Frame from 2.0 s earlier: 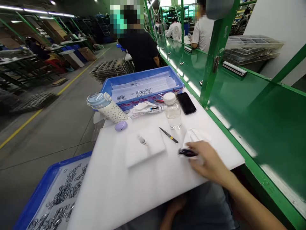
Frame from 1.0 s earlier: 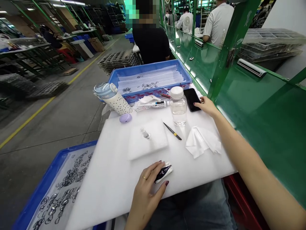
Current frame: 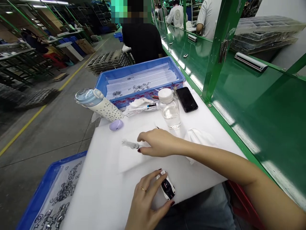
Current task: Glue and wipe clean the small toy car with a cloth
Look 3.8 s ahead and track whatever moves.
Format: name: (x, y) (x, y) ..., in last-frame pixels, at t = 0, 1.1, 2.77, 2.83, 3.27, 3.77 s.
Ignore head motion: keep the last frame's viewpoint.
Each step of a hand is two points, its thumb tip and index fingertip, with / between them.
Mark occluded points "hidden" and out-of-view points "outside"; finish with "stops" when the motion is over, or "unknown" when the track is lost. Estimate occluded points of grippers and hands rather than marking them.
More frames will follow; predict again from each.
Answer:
black and white toy car: (167, 187) (168, 181) (171, 184) (170, 185) (164, 176) (164, 175)
clear glue syringe: (131, 145) (177, 171) hidden (136, 136) (142, 136) (142, 136)
white wiping cloth: (200, 139) (200, 139) (200, 139) (200, 139) (197, 144) (184, 182)
left hand: (167, 193)/(166, 175) (171, 185)/(165, 173) (173, 190)/(166, 175) (173, 192)/(166, 177) (164, 184)/(165, 171) (170, 174)/(174, 174)
right hand: (140, 149)/(140, 140) (165, 180)/(188, 183) unknown

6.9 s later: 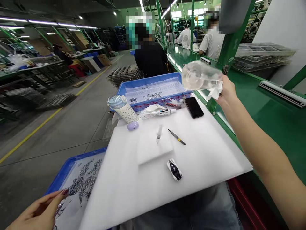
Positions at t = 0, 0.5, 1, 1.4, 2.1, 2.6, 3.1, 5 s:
white wiping cloth: (215, 89) (208, 72) (183, 99) (210, 140) (195, 170) (194, 169) (165, 174) (179, 167)
clear bottle with white cap: (202, 77) (186, 90) (176, 110) stops
tiny toy car window piece: hidden (128, 183) (130, 178) (130, 178) (166, 173) (165, 172) (160, 178) hidden
right hand: (216, 70)/(216, 78) (196, 66)/(195, 66) (182, 81)/(180, 85) (208, 122)/(213, 130) (186, 173)/(188, 174) (186, 169)/(188, 172) (170, 178)/(165, 175) (177, 168)/(179, 169)

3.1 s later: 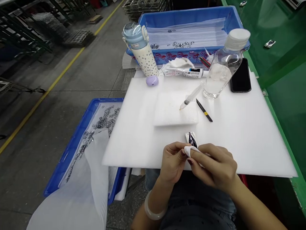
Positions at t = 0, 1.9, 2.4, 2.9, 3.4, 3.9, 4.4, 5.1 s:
black and white toy car: (192, 141) (192, 143) (192, 144) (193, 143) (192, 143) (194, 144) (195, 148) (195, 149)
white wiping cloth: (192, 151) (203, 146) (250, 94) (221, 139) (208, 142) (218, 144) (203, 152) (240, 139)
left hand: (190, 151)/(188, 147) (190, 147)/(191, 139) (188, 148)/(191, 138) (189, 148)/(191, 137) (188, 147)/(191, 137) (195, 155)/(198, 137) (190, 148)/(194, 139) (194, 149)/(195, 141)
right hand: (196, 156)/(191, 152) (198, 145)/(199, 146) (245, 82)/(240, 79) (207, 143)/(208, 138) (197, 143)/(198, 141) (208, 145)/(208, 141) (199, 156)/(197, 151) (210, 152)/(207, 149)

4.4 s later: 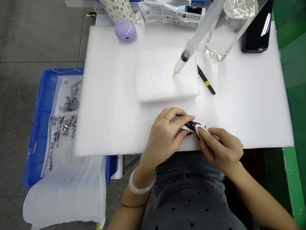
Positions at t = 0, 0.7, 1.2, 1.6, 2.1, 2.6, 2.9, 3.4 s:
white wiping cloth: (203, 130) (248, 113) stops
left hand: (189, 127)/(194, 117) (194, 128)/(195, 119) (194, 126)/(194, 119) (194, 127)/(194, 119) (192, 127)/(194, 118) (193, 127)/(194, 119) (191, 128)/(194, 118) (195, 132)/(193, 115)
right hand: (200, 135)/(198, 130) (213, 130)/(211, 127) (206, 136)/(203, 130) (206, 136)/(203, 129) (204, 128)/(201, 122) (203, 128)/(200, 123) (206, 132)/(204, 125) (203, 134)/(200, 127)

